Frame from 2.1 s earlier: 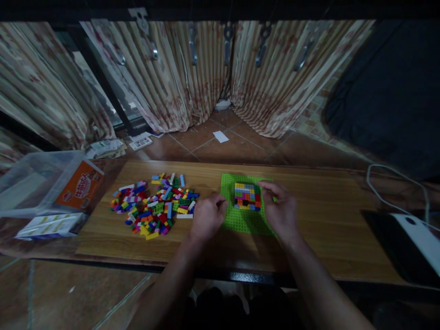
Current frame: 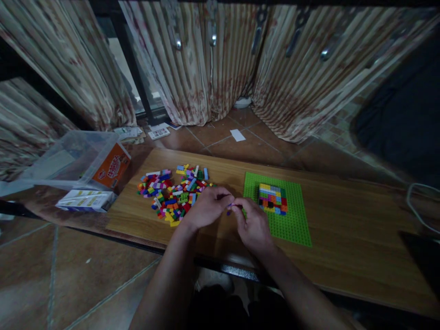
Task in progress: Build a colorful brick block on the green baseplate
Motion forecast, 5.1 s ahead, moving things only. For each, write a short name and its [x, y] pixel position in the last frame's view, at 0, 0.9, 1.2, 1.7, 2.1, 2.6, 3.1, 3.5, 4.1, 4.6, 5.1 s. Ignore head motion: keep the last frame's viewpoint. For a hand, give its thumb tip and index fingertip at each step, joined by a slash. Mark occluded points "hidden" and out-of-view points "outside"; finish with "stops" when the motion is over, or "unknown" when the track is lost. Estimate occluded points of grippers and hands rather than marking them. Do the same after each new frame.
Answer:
small lilac brick: [231, 207] [265, 200] [276, 197] [278, 199] [274, 196] [276, 197] [275, 195] [273, 194] hidden hidden hidden
small purple brick: hidden hidden hidden hidden hidden hidden hidden hidden [228, 196] [227, 198] [264, 192]
left hand: [234, 198]/[234, 206] [223, 197]/[223, 199] [232, 205]/[232, 207] [233, 208]/[234, 210] [234, 207]/[234, 210] [233, 207]/[234, 210] [233, 207]/[234, 209] [231, 209]/[233, 212] [219, 197]/[224, 200] [226, 196]/[228, 199] [265, 193]/[261, 194]
right hand: [235, 207]/[231, 208] [230, 211]/[226, 215] [278, 199]/[274, 200] [277, 204]/[276, 202] [271, 202]/[274, 197] [276, 200]/[279, 196] [273, 199]/[278, 195] [272, 197]/[277, 194] [285, 189]/[283, 192] [284, 191]/[282, 192] [270, 201]/[266, 197]

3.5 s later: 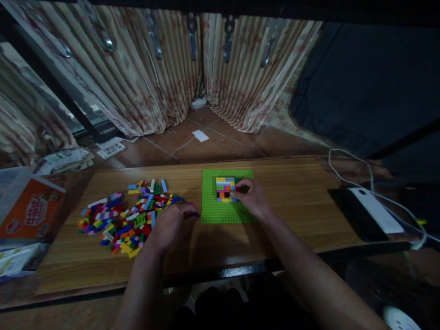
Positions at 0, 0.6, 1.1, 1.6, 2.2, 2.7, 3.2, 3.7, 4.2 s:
small purple brick: hidden [189, 205] [189, 207] [216, 193] [225, 191] [232, 193] [229, 194] stops
left hand: [194, 217]/[198, 219] [179, 208]/[186, 210] [187, 205]/[191, 207] [217, 194]/[217, 195] [225, 194]/[225, 203] [220, 201]/[215, 191] [223, 205]/[219, 194] stops
right hand: [232, 192]/[236, 188] [239, 183]/[239, 185] [238, 184]/[238, 186] [224, 200]/[220, 196] [232, 195]/[227, 194] [236, 195]/[234, 195] [234, 194]/[234, 193] stops

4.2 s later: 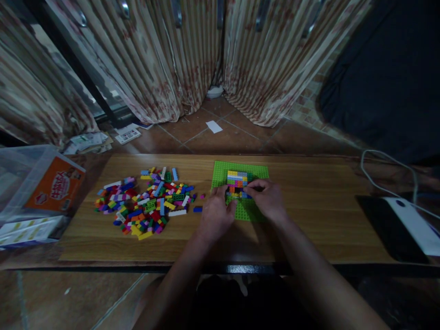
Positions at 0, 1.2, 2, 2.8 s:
dark blue brick: [198, 209] hidden [235, 189] [237, 189]
left hand: [233, 200]/[228, 187] [194, 195]/[195, 196] [237, 189]/[234, 195] [220, 189]/[221, 188]
right hand: [245, 187]/[246, 188] [254, 179]/[254, 184] [234, 193]/[232, 190] [253, 187]/[250, 188]

